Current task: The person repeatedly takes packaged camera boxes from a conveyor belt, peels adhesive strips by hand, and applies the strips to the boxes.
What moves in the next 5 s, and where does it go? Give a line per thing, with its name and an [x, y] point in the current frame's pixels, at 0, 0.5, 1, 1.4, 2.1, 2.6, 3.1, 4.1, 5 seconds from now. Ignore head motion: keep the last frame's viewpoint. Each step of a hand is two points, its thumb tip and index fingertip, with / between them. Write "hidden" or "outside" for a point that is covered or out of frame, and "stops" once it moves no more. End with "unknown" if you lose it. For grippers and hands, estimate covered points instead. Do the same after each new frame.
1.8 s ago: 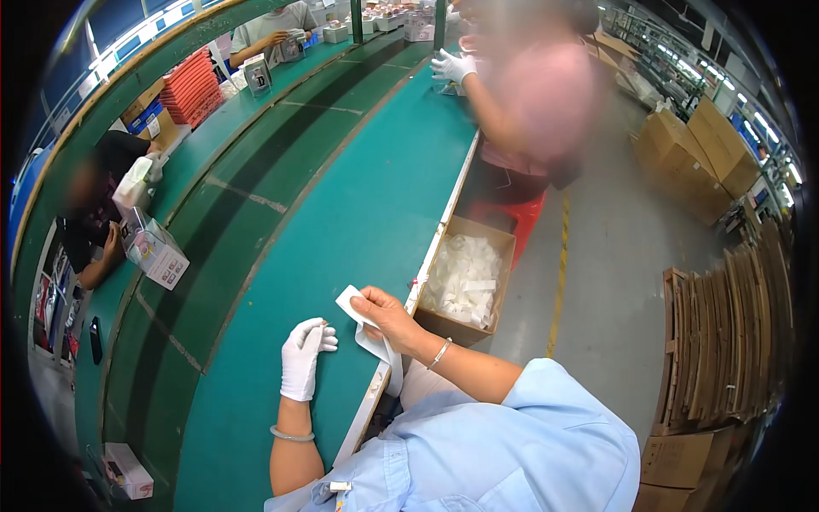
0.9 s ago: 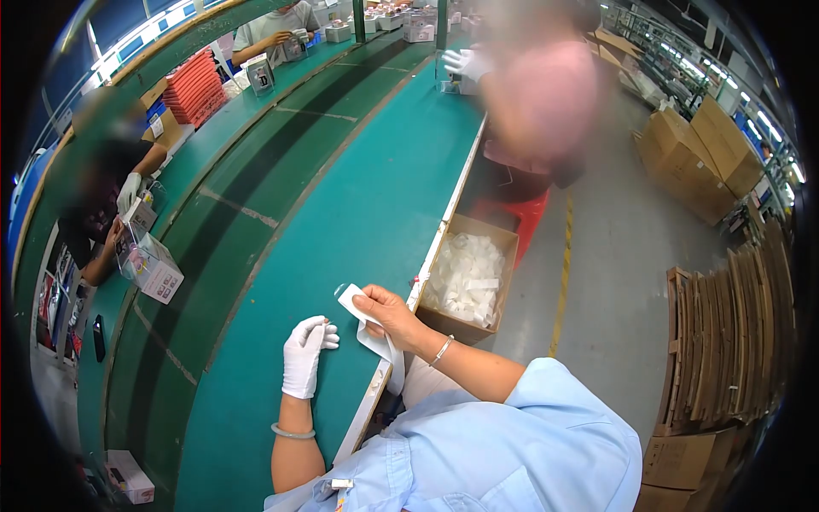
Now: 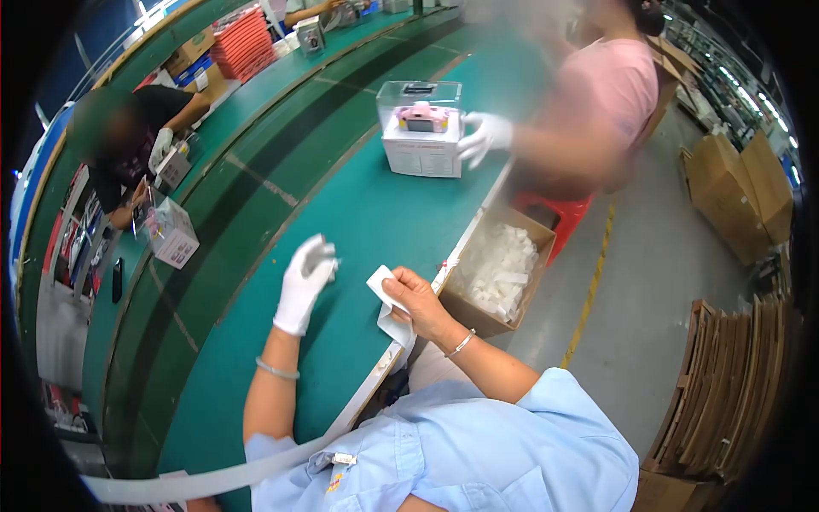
long white adhesive backing strip: [386, 289] [388, 282] [430, 272] [386, 281] [358, 261] [364, 270] [388, 280] [419, 192] [385, 218]
pink camera box with clear top: [422, 131] [425, 127] [346, 214] [315, 254] [311, 237] [318, 239] [326, 239] [341, 191] [217, 218]
left hand: [330, 262]/[322, 238] [405, 122]/[383, 85] [296, 183]/[311, 187] [300, 272]/[291, 244] [329, 271]/[327, 254] [342, 261]/[336, 256] [354, 264]/[346, 259] [308, 182]/[276, 170] [380, 230]/[374, 200]
right hand: [387, 280]/[388, 288] [389, 274]/[389, 282] [430, 265]/[428, 270] [393, 273]/[390, 282] [361, 253]/[360, 262] [359, 266]/[364, 274] [389, 279]/[395, 287] [421, 185]/[420, 193] [391, 213]/[387, 222]

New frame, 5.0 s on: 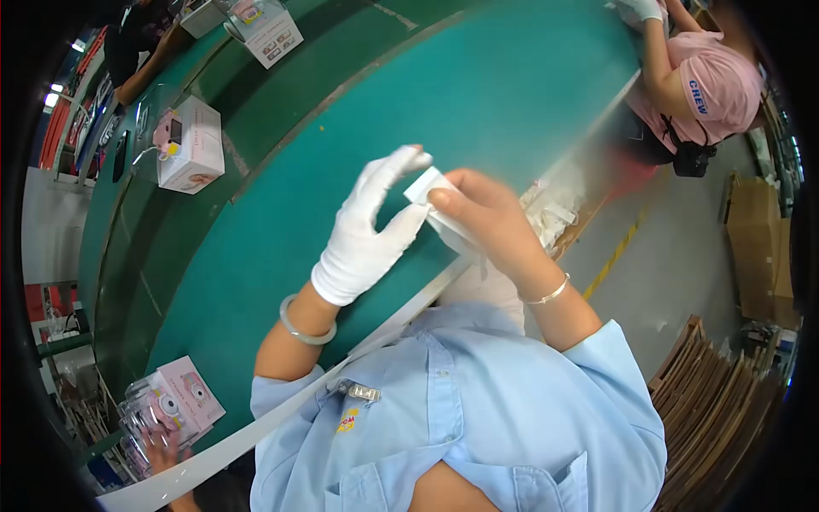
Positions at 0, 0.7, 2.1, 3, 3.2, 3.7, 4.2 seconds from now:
long white adhesive backing strip: [427, 192] [455, 256] [503, 207] [531, 177] [526, 174] [541, 164] [554, 141]
left hand: [416, 209]/[414, 160] [431, 266]/[447, 246] [494, 217]/[489, 221] [522, 193]/[517, 192] [517, 194]/[512, 192] [508, 187]/[506, 184] [442, 145]/[444, 139]
right hand: [438, 189]/[429, 193] [470, 253]/[461, 258] [518, 200]/[512, 210] [557, 172]/[537, 178] [548, 171]/[529, 180] [555, 158]/[537, 169] [566, 133]/[553, 142]

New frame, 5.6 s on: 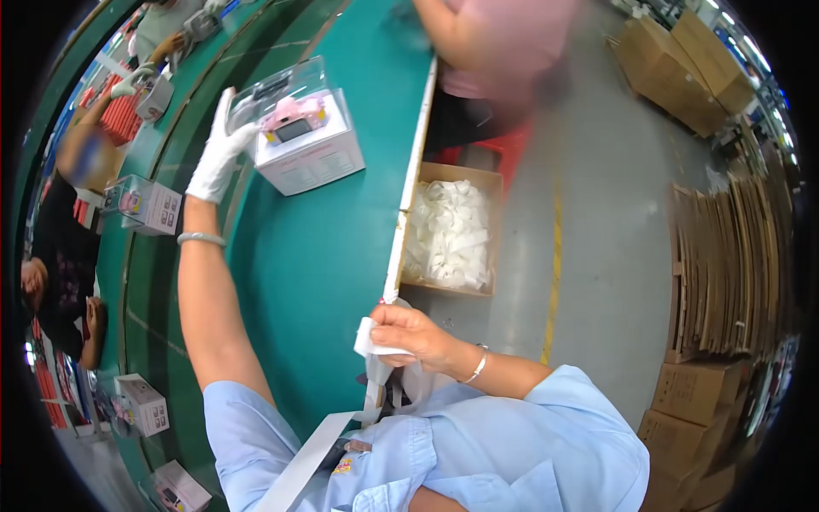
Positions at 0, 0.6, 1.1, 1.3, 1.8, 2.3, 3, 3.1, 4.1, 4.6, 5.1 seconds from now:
long white adhesive backing strip: [369, 338] [368, 347] [314, 387] [296, 381] [302, 360] [321, 346] [315, 351] [315, 349] [334, 373] [297, 297] [260, 324]
pink camera box with clear top: [301, 129] [250, 369] [237, 408] [236, 395] [232, 380] [262, 347] [306, 349] [284, 349] [229, 409] [240, 369] [136, 399]
left hand: [259, 126]/[231, 89] [198, 358]/[209, 351] [298, 421]/[268, 399] [290, 420]/[270, 406] [283, 395]/[256, 370] [290, 353]/[283, 345] [292, 348]/[280, 348] [292, 347]/[277, 348] [279, 383]/[253, 381] [199, 347]/[200, 340] [110, 404]/[100, 414]
right hand: [373, 332]/[371, 340] [371, 340]/[370, 345] [315, 379]/[320, 382] [296, 376]/[304, 379] [298, 351]/[308, 356] [305, 336]/[314, 340] [312, 358]/[321, 354] [311, 353]/[320, 351] [330, 361]/[345, 368] [297, 279]/[302, 296] [260, 311]/[270, 320]

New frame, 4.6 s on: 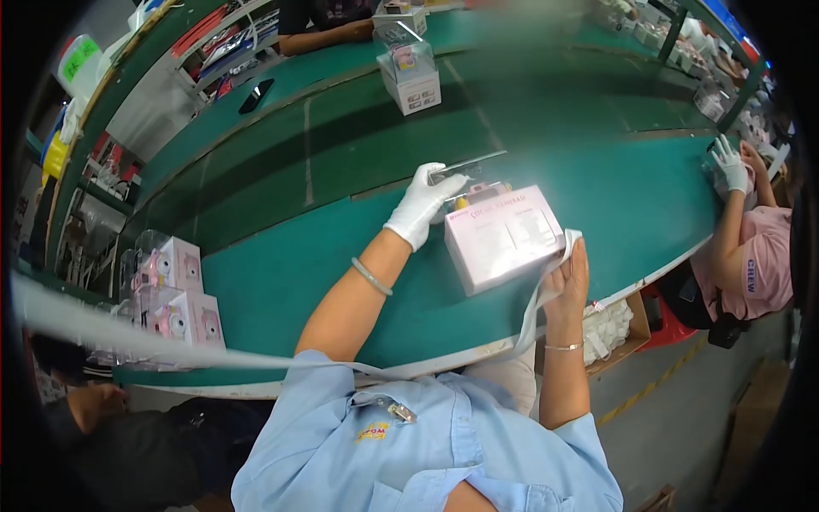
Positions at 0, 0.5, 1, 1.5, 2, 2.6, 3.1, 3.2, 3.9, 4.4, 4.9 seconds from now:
long white adhesive backing strip: [567, 246] [539, 227] [511, 257] [538, 294] [567, 299] [600, 294] [625, 296] [632, 295] [654, 268] [658, 268] [661, 274]
pink camera box with clear top: [499, 227] [342, 123] [308, 145] stops
left hand: [459, 177]/[449, 173] [314, 93]/[294, 82] [487, 273]/[492, 223] [511, 282]/[538, 273] [554, 296]/[560, 289] [584, 302]/[589, 296] [615, 315]/[614, 315] [621, 312]/[621, 313] [614, 289]/[619, 284] [596, 249]/[601, 246] [660, 181]/[654, 153]
right hand: [580, 239]/[571, 249] [553, 223]/[546, 234] [522, 249]/[516, 256] [552, 304]/[534, 303] [573, 304]/[564, 297] [608, 293]/[602, 289] [632, 292]/[627, 296] [636, 293]/[633, 298] [662, 267]/[654, 268] stops

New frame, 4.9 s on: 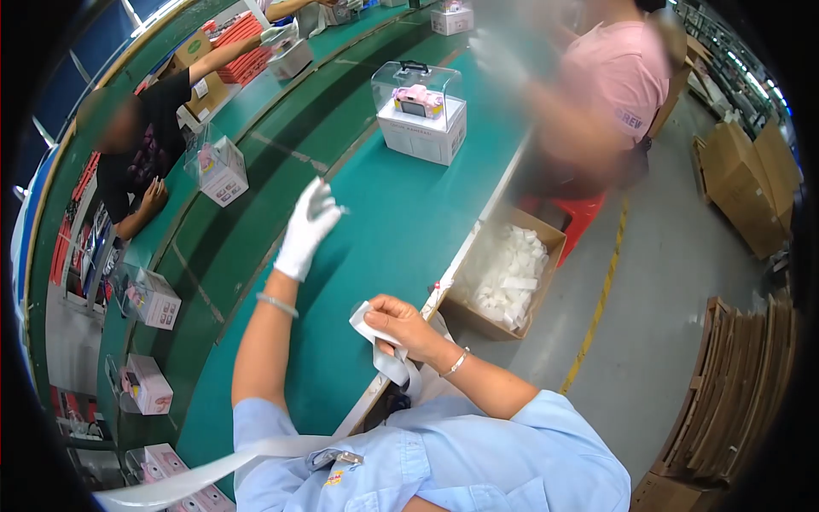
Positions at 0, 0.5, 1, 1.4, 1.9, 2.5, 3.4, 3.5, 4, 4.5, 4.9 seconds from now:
long white adhesive backing strip: [367, 321] [372, 310] [394, 325] [331, 355] [302, 365] [303, 356] [327, 287] [317, 288] [328, 272] [312, 288] [312, 317]
pink camera box with clear top: [420, 113] [420, 107] [308, 237] [267, 344] [266, 344] [262, 340] [274, 331] [281, 325] [205, 255] [206, 269] [206, 269]
left hand: [333, 210]/[320, 180] [394, 87]/[387, 62] [255, 217]/[265, 211] [234, 361]/[213, 344] [286, 388]/[277, 375] [291, 368]/[280, 355] [222, 342]/[219, 336] [229, 330]/[233, 325] [191, 250]/[165, 244] [227, 299]/[210, 283] [311, 337]/[296, 307]
right hand: [368, 314]/[364, 319] [371, 302]/[366, 305] [393, 312]/[388, 311] [331, 349]/[332, 351] [303, 358]/[308, 363] [307, 346]/[316, 353] [325, 278]/[327, 287] [320, 276]/[320, 285] [328, 261]/[328, 270] [312, 276]/[316, 285] [310, 309]/[318, 312]

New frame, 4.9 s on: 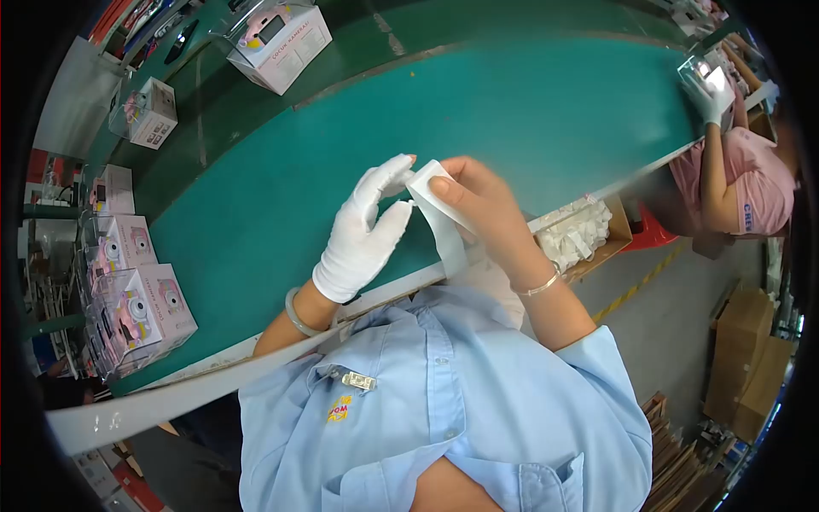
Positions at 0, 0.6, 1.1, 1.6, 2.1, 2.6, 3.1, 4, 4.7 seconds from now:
long white adhesive backing strip: [429, 187] [407, 183] [439, 183] [505, 195] [539, 182] [551, 149] [537, 138] [598, 155] [627, 169]
left hand: [406, 212]/[410, 160] [383, 187]/[390, 168] [421, 190]/[425, 176] [489, 211]/[490, 200] [530, 191]/[526, 193] [541, 152]/[537, 158] [529, 140]/[526, 149] [567, 98]/[563, 108] [679, 53]/[663, 30]
right hand: [438, 177]/[437, 182] [432, 176]/[422, 190] [448, 174]/[439, 172] [514, 182]/[509, 191] [559, 182]/[540, 187] [568, 149]/[552, 155] [551, 135]/[541, 141] [607, 152]/[597, 156] [632, 165]/[625, 169]

